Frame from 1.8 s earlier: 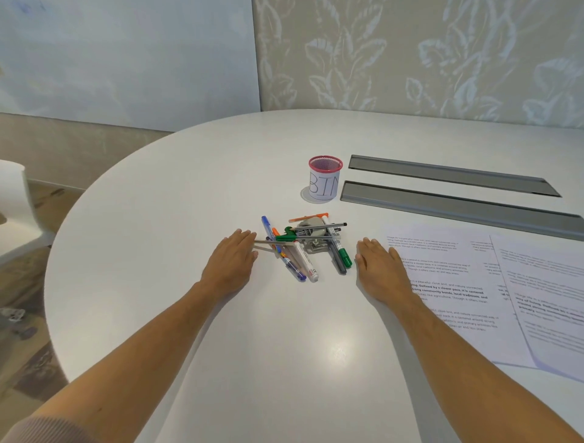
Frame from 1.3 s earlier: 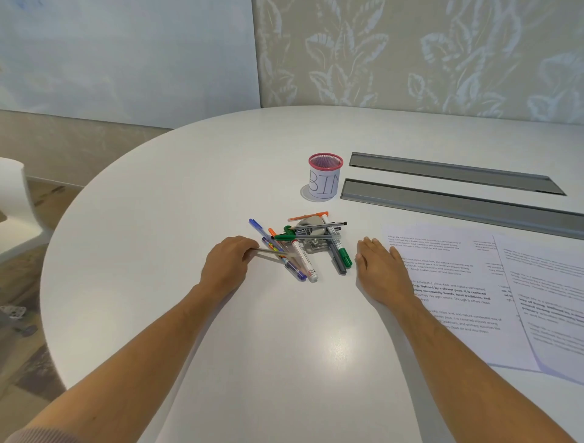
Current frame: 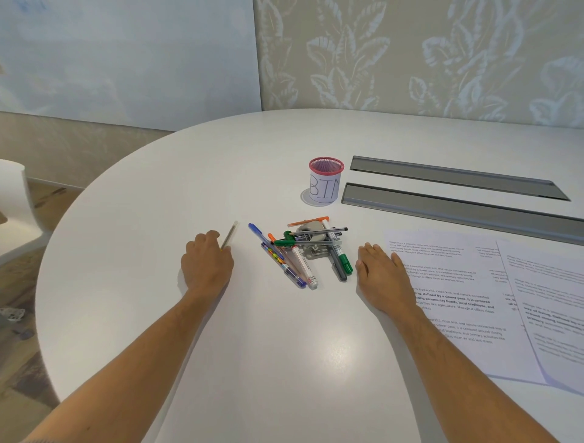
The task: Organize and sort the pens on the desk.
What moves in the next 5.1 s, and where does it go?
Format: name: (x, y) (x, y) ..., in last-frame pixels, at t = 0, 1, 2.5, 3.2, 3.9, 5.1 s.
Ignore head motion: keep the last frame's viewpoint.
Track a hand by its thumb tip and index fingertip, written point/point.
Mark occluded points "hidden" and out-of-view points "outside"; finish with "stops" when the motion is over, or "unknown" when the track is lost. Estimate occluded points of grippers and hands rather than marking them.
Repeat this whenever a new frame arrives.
green-capped pen: (299, 242) (301, 240) (236, 232) stops
bunch of blue, orange and patterned pens: (281, 258) (281, 258) (282, 258) (264, 257) (256, 247) (253, 221)
left hand: (225, 246)/(218, 236) (269, 244)/(272, 237) (285, 259)/(290, 248) (270, 256)/(270, 253) (260, 246)/(261, 244) (310, 246)/(287, 246)

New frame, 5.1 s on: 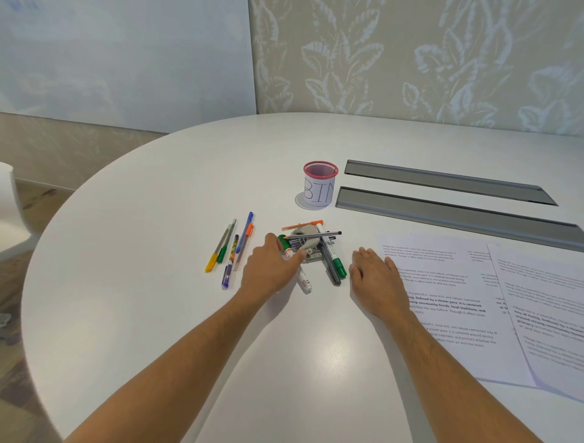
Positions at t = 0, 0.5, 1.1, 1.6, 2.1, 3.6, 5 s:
white marker with green cap: (296, 264) (285, 265) (248, 252) (248, 249) stops
grey striped pencil: (312, 236) (310, 235) (258, 270) (258, 273) (255, 281) (237, 268) (237, 268)
green marker and grey pen pair: (331, 259) (331, 259) (331, 259) (331, 259) (331, 259) (330, 259) (223, 242)
left hand: (304, 250)/(281, 250) (288, 259)/(275, 255) (250, 249)/(241, 246) (262, 242)/(254, 242) (266, 261)/(259, 263) (329, 273)/(336, 266) (227, 241)/(238, 235)

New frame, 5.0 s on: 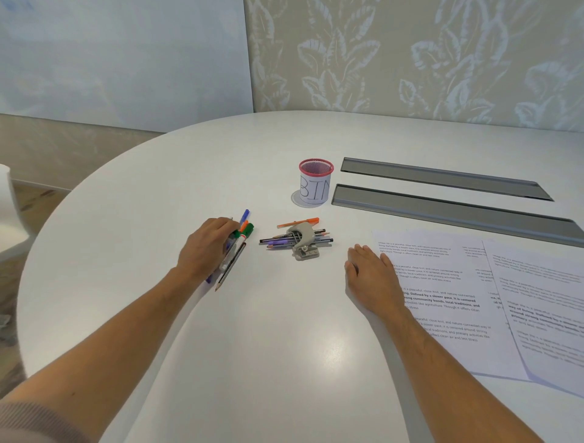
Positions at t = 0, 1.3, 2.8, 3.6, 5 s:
orange pen: (298, 223) (298, 223) (205, 229) stops
bunch of purple and blue pens: (292, 243) (292, 243) (292, 243) (295, 242) (270, 250)
clear pen with black ends: (289, 238) (289, 238) (289, 238) hidden (277, 246)
left hand: (222, 239)/(233, 233) (285, 226)/(282, 219) (220, 232)/(217, 229) (287, 246)/(283, 240) (260, 248)/(257, 246)

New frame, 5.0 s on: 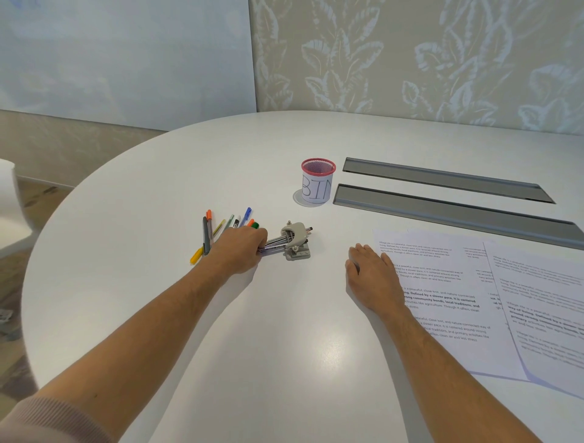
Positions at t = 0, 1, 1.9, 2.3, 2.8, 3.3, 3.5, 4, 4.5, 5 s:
bunch of purple and blue pens: (272, 248) (253, 256) (228, 238) (230, 237) stops
clear pen with black ends: (278, 244) (267, 247) (263, 249) (263, 249) (261, 253) (241, 234) (227, 230) hidden hidden hidden
left hand: (261, 245)/(259, 244) (242, 253)/(240, 255) (219, 245)/(215, 248) (253, 240)/(247, 236) (256, 255)/(247, 259) (229, 234)/(227, 241) (224, 228)/(221, 237) (234, 233)/(230, 235) (264, 237)/(259, 236) (260, 246)/(257, 252)
right hand: (354, 261)/(351, 251) (354, 263)/(353, 262) (354, 262)/(354, 263) (353, 262)/(352, 261) (353, 262)/(352, 260) (353, 262)/(352, 260) (353, 262)/(352, 259) (353, 261)/(350, 255) (354, 262)/(351, 259) (354, 261)/(350, 253)

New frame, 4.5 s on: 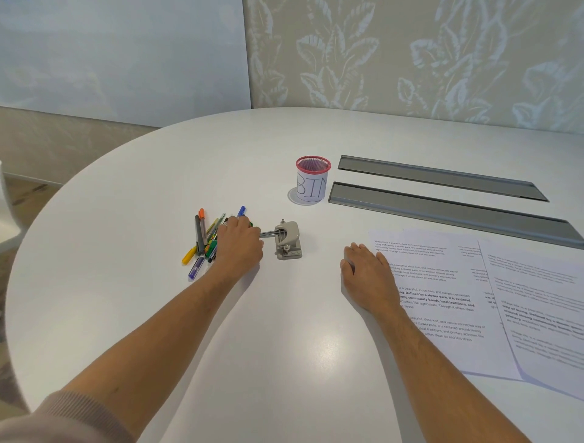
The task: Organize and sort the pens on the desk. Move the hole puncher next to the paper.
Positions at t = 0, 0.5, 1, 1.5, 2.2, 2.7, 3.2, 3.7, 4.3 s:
dark grey pencil: (270, 234) (267, 244) (236, 230) (227, 236) stops
grey metal hole puncher: (287, 240) (287, 240) (287, 240) (287, 240) (287, 240) (293, 239) (299, 238) (318, 249) (326, 260)
left hand: (258, 236)/(253, 236) (254, 245)/(251, 251) (224, 235)/(221, 241) (211, 234)/(204, 244) (271, 227)/(265, 225) (312, 239)/(296, 221) (294, 246)/(294, 233) (306, 252)/(314, 240) (314, 250)/(295, 240)
right hand: (349, 261)/(346, 259) (349, 261)/(345, 252) (349, 261)/(346, 254) (347, 260)/(345, 256) (353, 256)/(352, 247) (416, 271)/(422, 256) (444, 303)/(456, 287) stops

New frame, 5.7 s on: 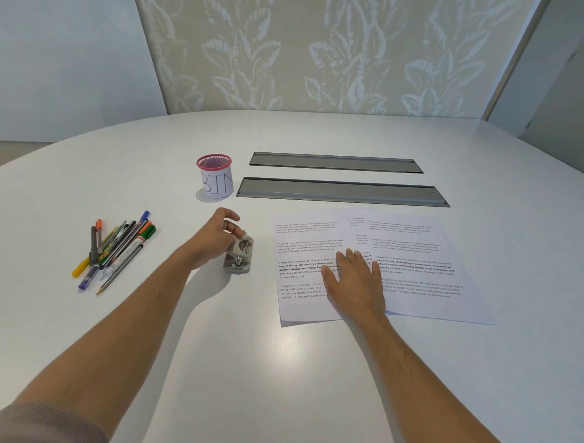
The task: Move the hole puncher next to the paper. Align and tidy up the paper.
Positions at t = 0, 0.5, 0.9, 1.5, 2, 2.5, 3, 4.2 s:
printed paper sheet: (422, 264) (422, 264) (422, 264) (422, 264) (413, 264) (405, 261) (367, 216) (346, 263)
printed paper sheet: (318, 266) (318, 266) (318, 266) (320, 264) (323, 265) (319, 263) (315, 267) (335, 261)
left hand: (227, 241)/(237, 223) (245, 232)/(248, 219) (286, 235)/(275, 222) (320, 266)/(290, 243) (315, 269)/(288, 229) (308, 265)/(275, 226) (299, 255)/(282, 238) (320, 252)/(300, 240)
right hand: (328, 266)/(342, 251) (327, 266)/(341, 251) (333, 263)/(344, 248) (413, 253)/(437, 242) (427, 272)/(465, 265) (426, 266)/(453, 254) (409, 226)/(413, 213) (373, 262)/(393, 252)

